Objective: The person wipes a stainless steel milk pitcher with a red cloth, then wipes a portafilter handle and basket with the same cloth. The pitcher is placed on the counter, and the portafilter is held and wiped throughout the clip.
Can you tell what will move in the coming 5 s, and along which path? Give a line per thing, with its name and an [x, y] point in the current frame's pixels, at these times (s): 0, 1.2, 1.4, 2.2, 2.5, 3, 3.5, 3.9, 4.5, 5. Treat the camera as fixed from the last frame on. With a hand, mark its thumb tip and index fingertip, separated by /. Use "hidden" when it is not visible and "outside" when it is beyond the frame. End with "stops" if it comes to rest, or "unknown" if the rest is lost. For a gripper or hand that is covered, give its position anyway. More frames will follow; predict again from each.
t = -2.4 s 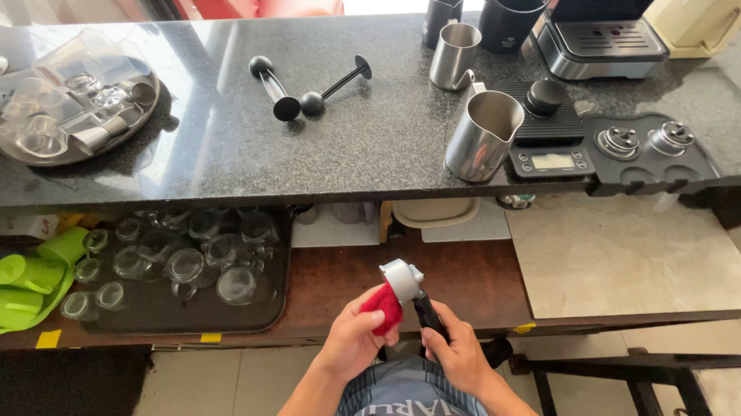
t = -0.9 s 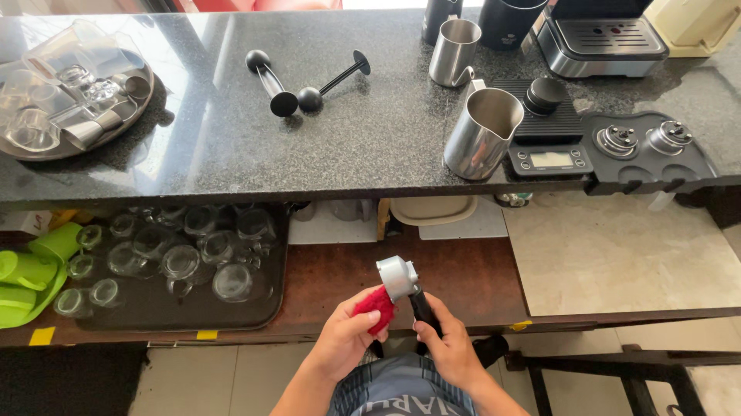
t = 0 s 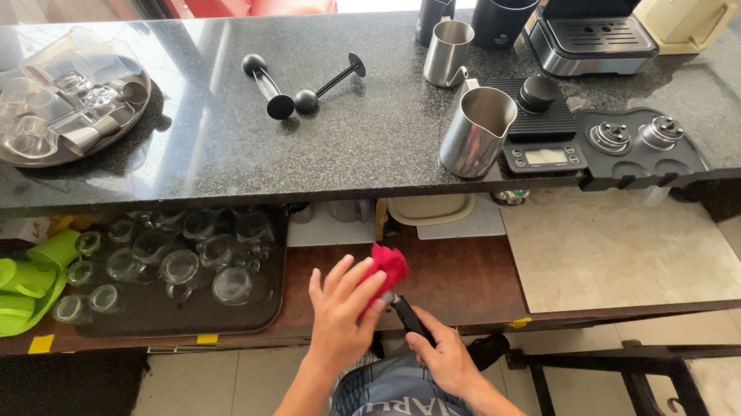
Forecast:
red cloth: [386, 269] [382, 266] [385, 266] [391, 268] [383, 265] [387, 267] [365, 266] [370, 285] [361, 270] [353, 273]
left hand: [380, 300]/[382, 275] [376, 290]/[378, 265] [379, 295]/[381, 271] [386, 300]/[387, 278] [380, 292]/[378, 266] [383, 291]/[381, 269] [338, 275]/[364, 267] [372, 299]/[386, 275] [358, 286]/[374, 268] [342, 277]/[362, 264]

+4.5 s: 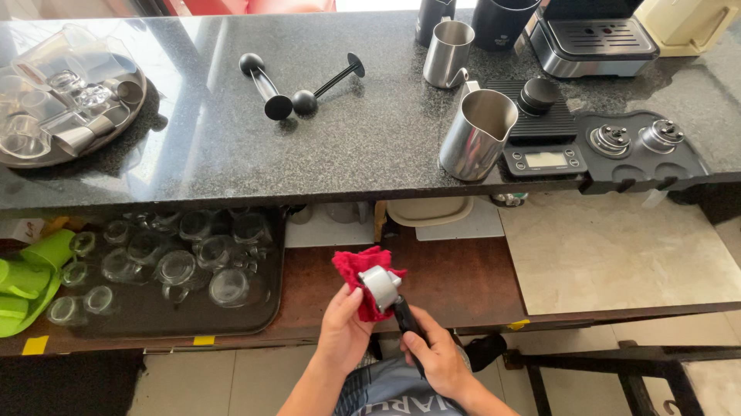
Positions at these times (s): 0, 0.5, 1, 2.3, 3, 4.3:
red cloth: [359, 274] [351, 277] [356, 282] [359, 285] [351, 276] [381, 291]
left hand: [355, 290]/[372, 272] [339, 281]/[359, 268] [348, 285]/[370, 274] [355, 287]/[375, 275] [345, 284]/[360, 271] [374, 308]/[373, 276]

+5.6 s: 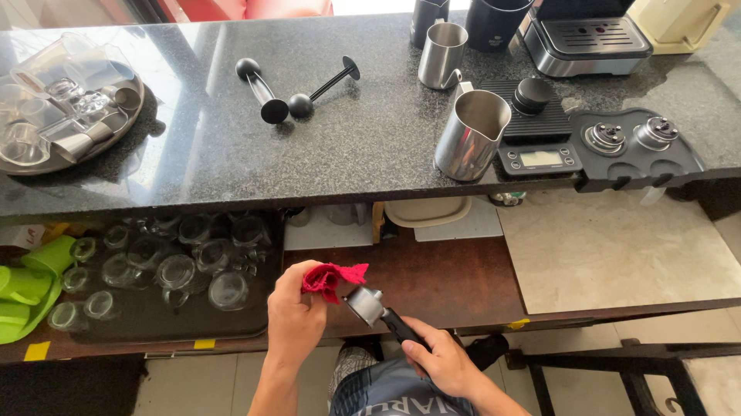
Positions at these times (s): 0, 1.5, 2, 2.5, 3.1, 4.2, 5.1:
red cloth: [331, 278] [364, 281] [366, 286] [377, 294] [374, 288] [367, 315] [372, 345]
silver portafilter with black handle: [386, 314] [389, 309] [392, 304] [402, 320] [399, 313] [398, 345] [401, 366]
left hand: [317, 288]/[322, 265] [367, 296]/[364, 272] [371, 306]/[360, 268] [378, 306]/[367, 273] [369, 287]/[368, 270] [375, 331]/[374, 308] [383, 364]/[372, 332]
right hand: [405, 345]/[393, 318] [403, 341]/[401, 310] [405, 335]/[405, 304] [404, 340]/[406, 307] [405, 338]/[406, 304] [411, 375]/[409, 338] [411, 394]/[409, 357]

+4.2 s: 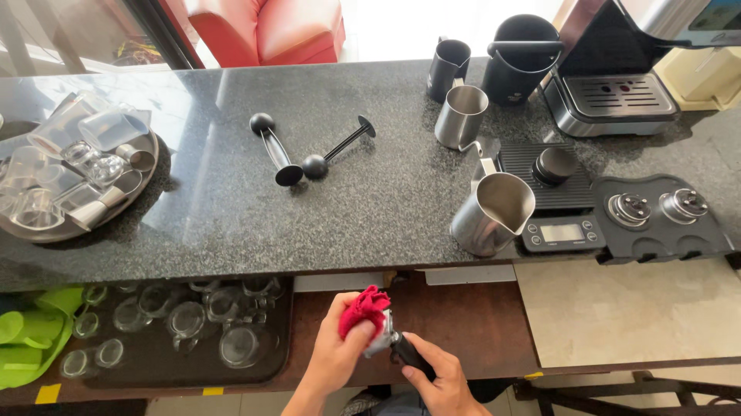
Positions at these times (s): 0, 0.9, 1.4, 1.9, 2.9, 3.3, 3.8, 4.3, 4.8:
red cloth: [365, 309] [369, 338] [362, 322] [365, 319] [376, 323] [380, 322] [381, 320] [378, 324] [382, 327]
silver portafilter with black handle: [395, 340] [397, 361] [395, 355] [398, 349] [412, 341] [408, 344] [408, 345] [405, 350] [414, 346]
left hand: [372, 323]/[371, 302] [379, 356]/[369, 325] [368, 325]/[369, 315] [376, 330]/[374, 313] [377, 341]/[387, 322] [377, 339]/[388, 321] [377, 334]/[376, 304] [373, 338]/[369, 301] [378, 339]/[393, 319]
right hand: [407, 369]/[406, 333] [407, 388]/[405, 352] [407, 389]/[409, 354] [408, 383]/[408, 349] [430, 366]/[402, 351] [425, 363]/[398, 378] [424, 363]/[400, 384] [422, 366]/[397, 384] [432, 365]/[404, 379]

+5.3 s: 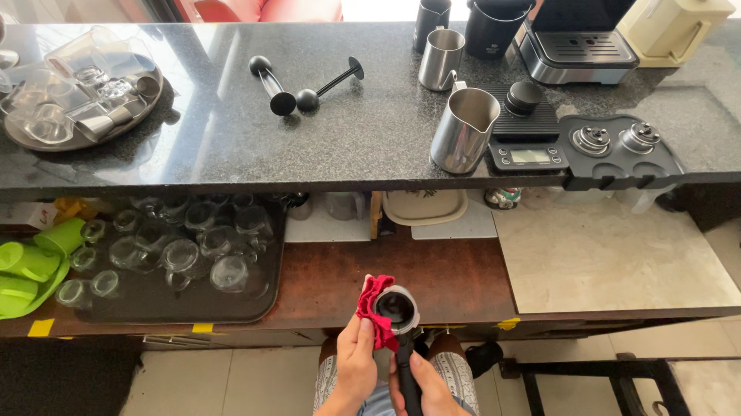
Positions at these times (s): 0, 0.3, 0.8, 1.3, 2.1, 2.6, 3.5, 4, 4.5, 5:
red cloth: [373, 310] [404, 339] [393, 335] [401, 339] [398, 334] [401, 337] [392, 309] [373, 310] [374, 308] [361, 304]
silver portafilter with black handle: [402, 335] [417, 319] [412, 329] [413, 322] [412, 314] [412, 316] [403, 350] [388, 336] stops
left hand: [367, 320]/[383, 303] [397, 344]/[416, 336] [388, 332]/[410, 325] [401, 343]/[412, 329] [396, 340]/[407, 320] [400, 336]/[414, 334] [385, 336]/[387, 302] [373, 320]/[369, 295] [374, 312]/[373, 294] [367, 301]/[367, 291]
right hand: [416, 351]/[391, 365] [431, 340]/[402, 345] [406, 361]/[410, 332] [408, 357]/[415, 327] [404, 358]/[405, 329] [399, 359]/[402, 332] [400, 369]/[396, 344] [399, 388]/[392, 364] [399, 382]/[392, 363] [393, 391]/[389, 363]

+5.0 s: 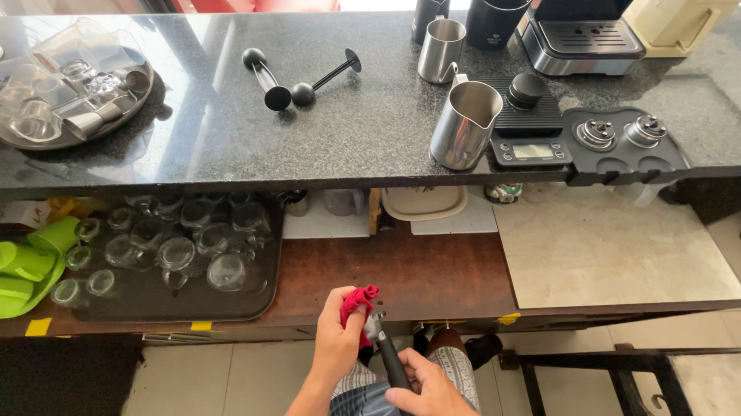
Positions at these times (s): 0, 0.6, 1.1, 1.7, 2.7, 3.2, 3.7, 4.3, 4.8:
red cloth: [358, 305] [367, 310] [368, 311] [386, 308] [375, 317] [364, 320] [376, 306] [379, 305] [384, 306]
silver portafilter with black handle: [382, 336] [389, 339] [394, 331] [404, 329] [387, 345] [384, 354] [393, 328] stops
left hand: [364, 303]/[364, 292] [379, 326]/[369, 301] [376, 327]/[371, 298] [390, 334]/[370, 290] [370, 319]/[371, 312] [364, 318]/[361, 321] [368, 321]/[367, 294] [372, 320]/[372, 293] [375, 316]/[378, 292]
right hand: [392, 393]/[387, 364] [393, 382]/[389, 357] [403, 367]/[398, 341] [408, 361]/[408, 328] [410, 372]/[405, 342] [405, 380]/[401, 350] [409, 367]/[408, 335] stops

